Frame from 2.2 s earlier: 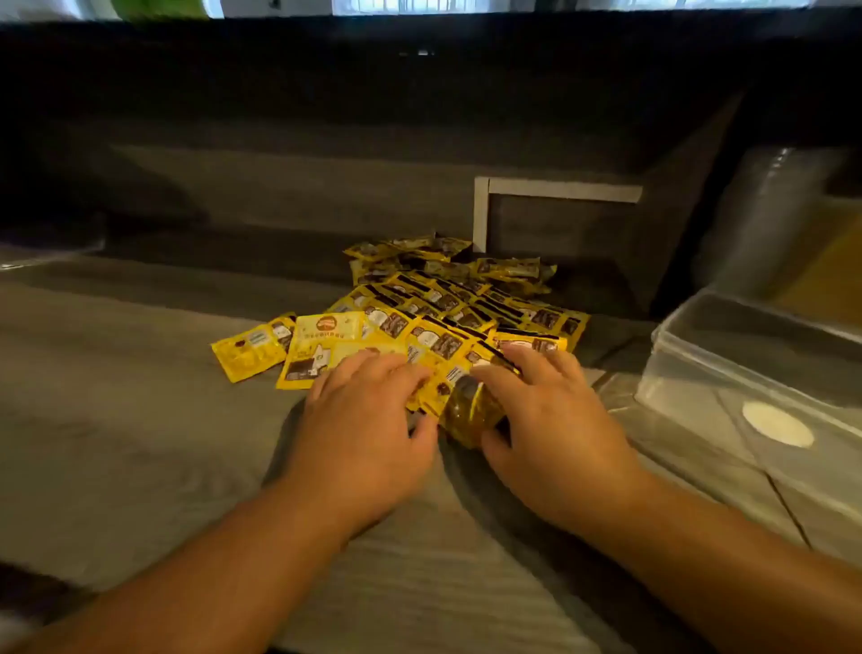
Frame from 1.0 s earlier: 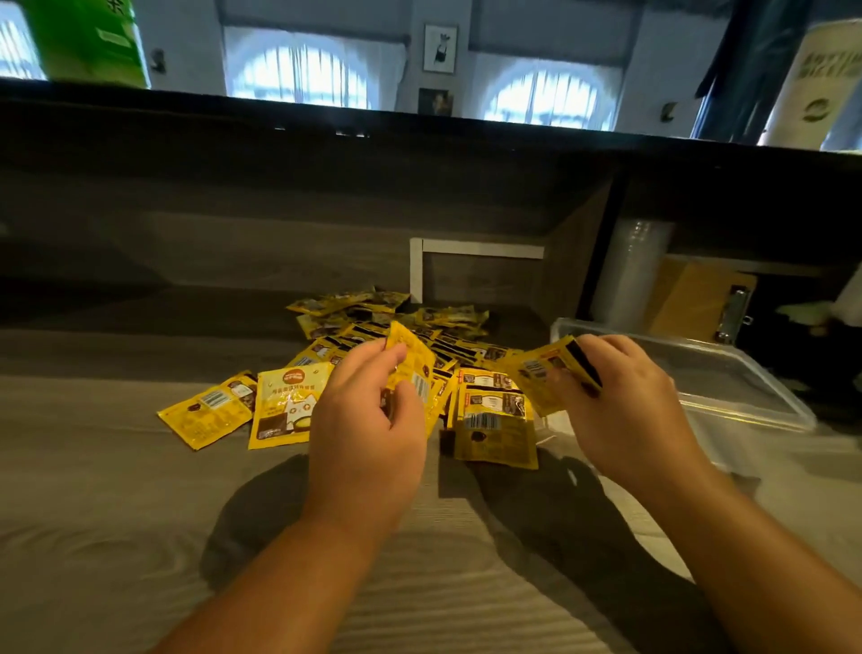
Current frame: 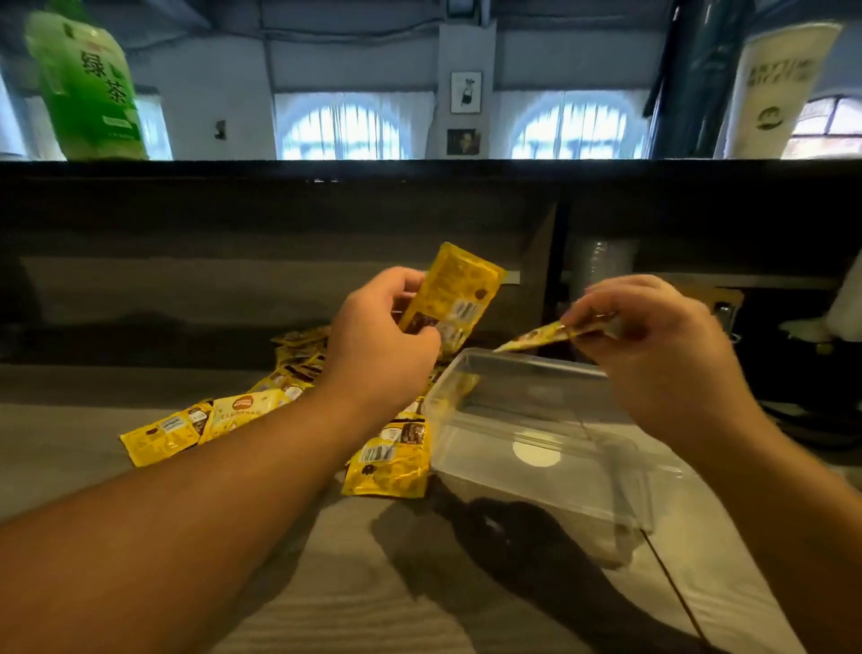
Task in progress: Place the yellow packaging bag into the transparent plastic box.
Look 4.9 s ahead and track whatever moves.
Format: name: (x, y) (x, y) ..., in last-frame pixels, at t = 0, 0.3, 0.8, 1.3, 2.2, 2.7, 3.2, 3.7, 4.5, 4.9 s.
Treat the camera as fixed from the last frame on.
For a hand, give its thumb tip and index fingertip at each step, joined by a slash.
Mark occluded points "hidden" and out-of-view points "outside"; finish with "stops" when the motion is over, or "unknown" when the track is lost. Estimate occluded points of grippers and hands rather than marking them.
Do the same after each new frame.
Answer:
yellow cat-print packet: (552, 333) (612, 369) (636, 379) (596, 360) (530, 373) (568, 369) (540, 389) (525, 398) stops
yellow cat-print packet: (454, 297) (526, 335) (510, 378) (515, 344) (492, 398) (505, 370) (483, 392) stops
yellow cat-print packet: (389, 458) (389, 458) (389, 458) (389, 458) (389, 458) (389, 458) (389, 458) (389, 458) (356, 469) (336, 503)
left hand: (440, 325)/(445, 285) (479, 357)/(511, 341) (496, 366)/(523, 284) (485, 330)/(488, 285) (502, 377)/(502, 369) (499, 359)/(529, 331) (484, 362)/(502, 348) (468, 344)/(475, 312) (347, 444)/(336, 415) (349, 459)/(353, 420)
right hand: (568, 339)/(562, 322) (640, 371)/(608, 368) (635, 380)/(626, 300) (596, 375)/(597, 299) (526, 349)/(521, 342) (566, 346)/(565, 344) (536, 357)/(543, 350) (517, 356)/(526, 322) (355, 495)/(363, 466) (319, 546)/(326, 470)

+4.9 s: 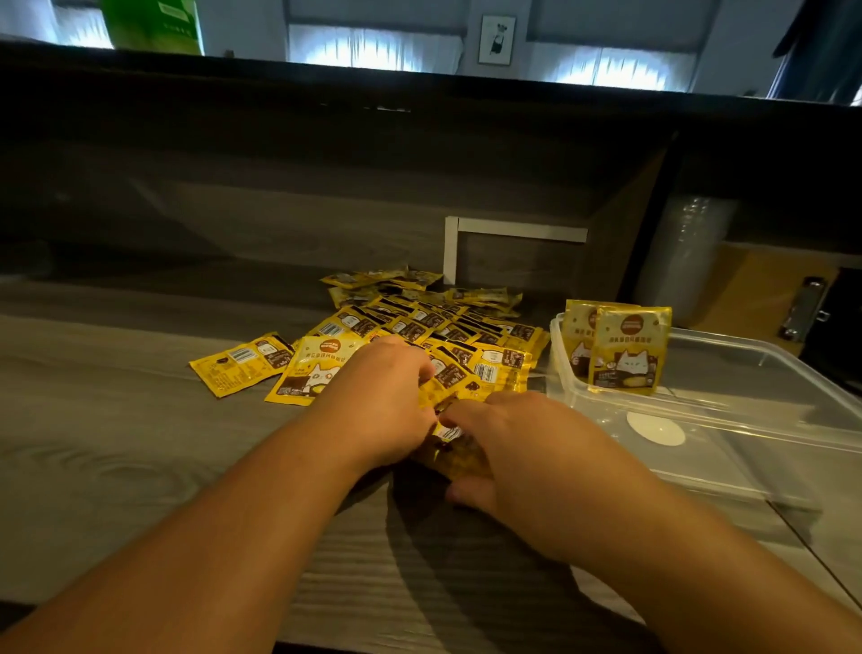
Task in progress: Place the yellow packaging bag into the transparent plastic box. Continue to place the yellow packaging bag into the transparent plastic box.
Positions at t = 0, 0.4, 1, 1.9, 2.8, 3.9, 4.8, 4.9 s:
yellow cat-print packet: (451, 445) (455, 408) (552, 298) (805, 338) (709, 358) stops
yellow cat-print packet: (436, 383) (443, 332) (451, 269) (681, 348) (665, 355) (650, 354) stops
yellow cat-print packet: hidden hidden hidden hidden hidden (456, 384) (469, 376) (483, 361)
yellow cat-print packet: hidden hidden hidden hidden hidden (429, 354) (389, 306) (395, 303)
left hand: (438, 404)/(438, 364) (404, 328)/(426, 299) (433, 311)/(433, 252) (684, 309)/(693, 293) (649, 306)/(656, 266) (406, 352)/(430, 351) (379, 330)/(374, 294) (378, 331)/(370, 284)
right hand: (432, 486)/(427, 411) (467, 418)/(432, 397) (603, 268)/(597, 225) (813, 295)/(811, 275) (700, 334)/(693, 299) (449, 410)/(446, 353) (499, 314)/(471, 348) (519, 294)/(493, 324)

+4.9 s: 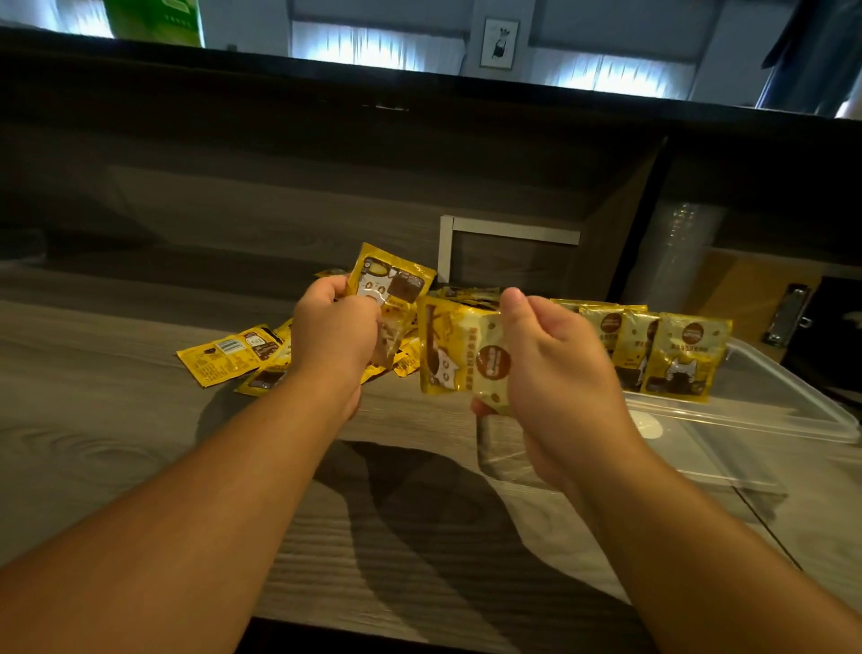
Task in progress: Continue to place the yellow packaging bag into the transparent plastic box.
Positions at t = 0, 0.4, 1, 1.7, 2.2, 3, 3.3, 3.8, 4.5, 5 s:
yellow cat-print packet: (467, 352) (559, 279) (715, 315) (715, 360) (719, 369) (717, 362) stops
yellow cat-print packet: (387, 297) (437, 274) (611, 278) (663, 332) (676, 362) (664, 357) stops
yellow cat-print packet: hidden hidden hidden hidden hidden (437, 356) (437, 356) (424, 367) (406, 396) (437, 354)
yellow cat-print packet: hidden hidden hidden hidden hidden hidden (375, 353) (377, 364) (353, 307) (336, 303)
left hand: (369, 323)/(362, 277) (425, 294)/(392, 218) (585, 254)/(587, 218) (672, 307)/(689, 288) (675, 327)/(691, 312) (449, 323)/(448, 301) (370, 357)/(368, 321) (395, 370)/(374, 348) (311, 270)/(341, 299) (337, 341)/(339, 292)
right hand: (505, 287)/(479, 316) (597, 228)/(571, 256) (721, 304)/(716, 291) (714, 336)/(702, 315) (700, 340)/(705, 307) (537, 298)/(519, 285) (421, 376)/(412, 337) (388, 391)/(419, 357) (386, 414)/(388, 387) (431, 375)/(400, 324)

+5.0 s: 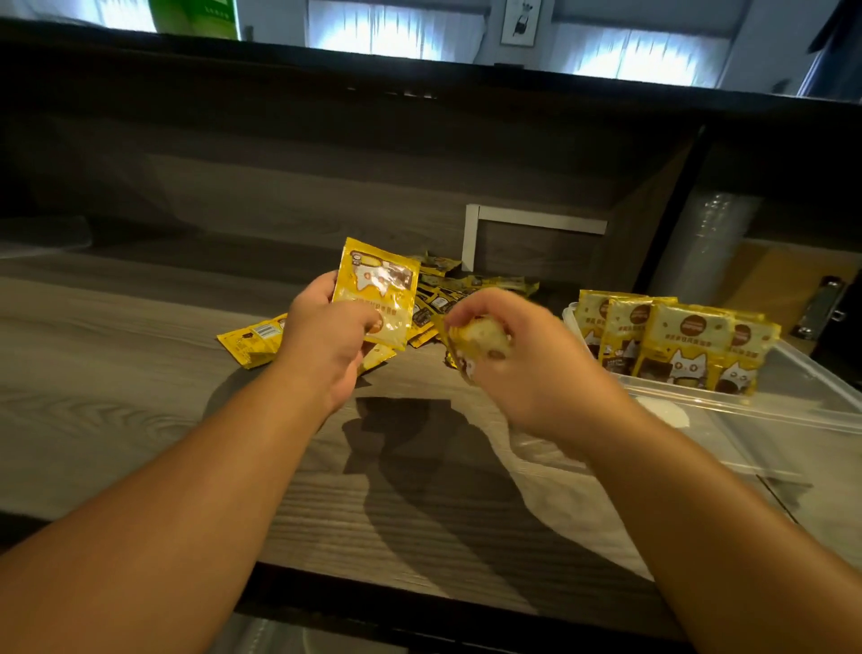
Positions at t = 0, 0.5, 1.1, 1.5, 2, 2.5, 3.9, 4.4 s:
yellow cat-print packet: (471, 342) (643, 263) (725, 325) (690, 352) (682, 350) hidden (691, 344) (691, 344)
yellow cat-print packet: (376, 293) (446, 281) (680, 289) (665, 330) (645, 336) hidden (639, 335) (639, 335)
yellow cat-print packet: (498, 349) (498, 349) (498, 349) (498, 349) (498, 349) (498, 349) (489, 348) (532, 340)
left hand: (375, 328)/(378, 281) (422, 283)/(419, 232) (650, 275)/(688, 232) (656, 309)/(681, 288) (638, 310)/(639, 284) (516, 300)/(513, 271) (338, 311)/(346, 317) (311, 296)/(374, 292)
right hand: (468, 362)/(441, 313) (667, 251)/(678, 185) (738, 301)/(724, 289) (675, 314)/(660, 282) (682, 311)/(668, 289) (564, 284)/(549, 257) (497, 348)/(463, 343) (544, 336)/(527, 290)

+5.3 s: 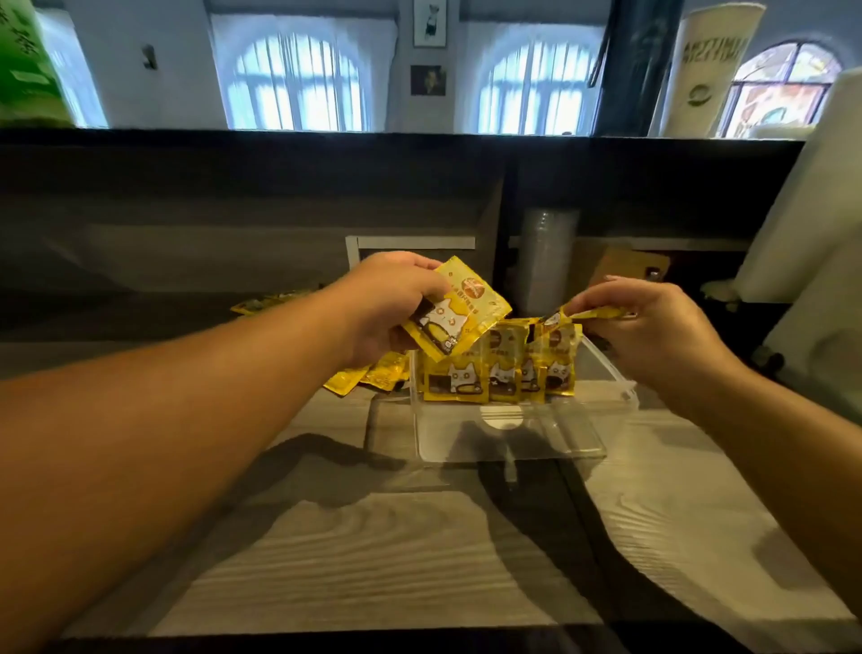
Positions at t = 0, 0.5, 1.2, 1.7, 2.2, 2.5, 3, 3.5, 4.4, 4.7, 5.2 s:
yellow cat-print packet: (587, 316) (580, 345) (528, 363) (487, 366) (483, 376) (482, 373) (481, 368) (481, 368) hidden hidden hidden
yellow cat-print packet: (455, 310) (489, 318) (466, 363) (442, 375) (440, 361) (440, 361) (440, 361) (440, 361) hidden hidden hidden
yellow cat-print packet: (138, 406) (138, 406) (138, 406) (138, 406) (138, 406) (138, 406) (110, 398) (80, 390) (216, 365) (369, 312) (514, 355)
yellow cat-print packet: hidden hidden hidden hidden hidden hidden (217, 370) (227, 389) (346, 369) (492, 319) (603, 324)
left hand: (448, 294)/(457, 279) (491, 308)/(491, 305) (461, 337)/(467, 321) (451, 336)/(455, 315) (416, 330)/(417, 302) (307, 374)/(306, 346) (222, 410)/(195, 394) (80, 352)/(123, 370) (237, 360)/(226, 329) (358, 335)/(368, 272) (508, 325)/(520, 293)
right hand: (575, 316)/(560, 311) (580, 336)/(565, 315) (520, 353)/(489, 314) (488, 352)/(481, 309) (468, 347)/(465, 324) (359, 340)/(352, 316) (238, 398)/(227, 353) (198, 415)/(235, 375) (344, 357)/(331, 342) (495, 300)/(484, 288) (605, 296)/(613, 287)

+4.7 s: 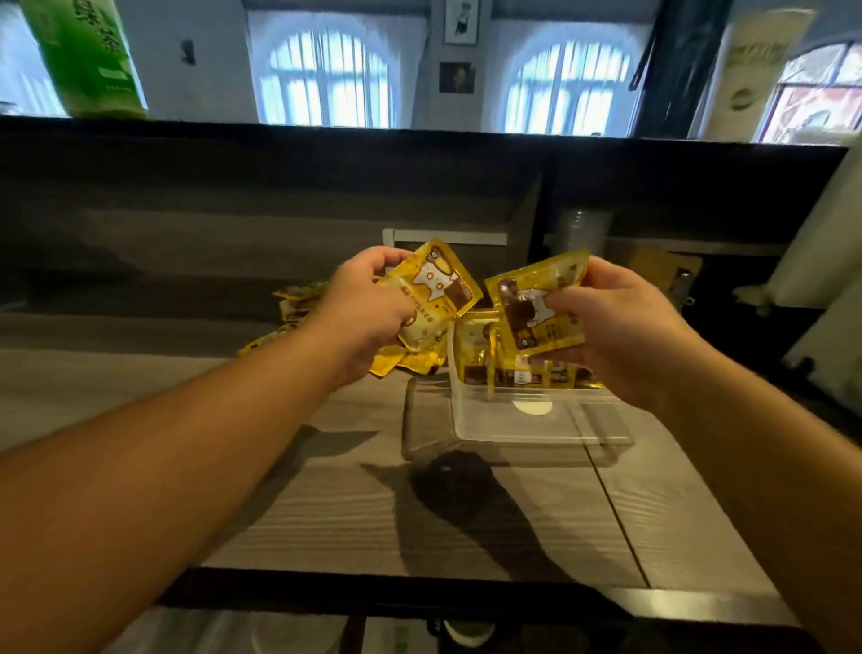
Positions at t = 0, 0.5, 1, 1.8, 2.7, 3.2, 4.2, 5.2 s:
yellow cat-print packet: (431, 293) (545, 342) (549, 368) (504, 365) (505, 351) (515, 345) (544, 357) hidden
yellow cat-print packet: (539, 306) (646, 316) (617, 354) (581, 362) (596, 384) (606, 359) (587, 357) (560, 353)
left hand: (410, 317)/(422, 259) (548, 315)/(560, 286) (578, 341)/(579, 328) (519, 334)/(522, 312) (507, 317)/(518, 316) (512, 313)/(521, 300) (556, 342)/(549, 313) (327, 361)/(319, 327)
right hand: (542, 289)/(532, 277) (645, 290)/(654, 282) (611, 333)/(620, 332) (571, 353)/(560, 323) (597, 366)/(584, 362) (598, 358)/(585, 349) (572, 353)/(561, 308) (367, 330)/(352, 296)

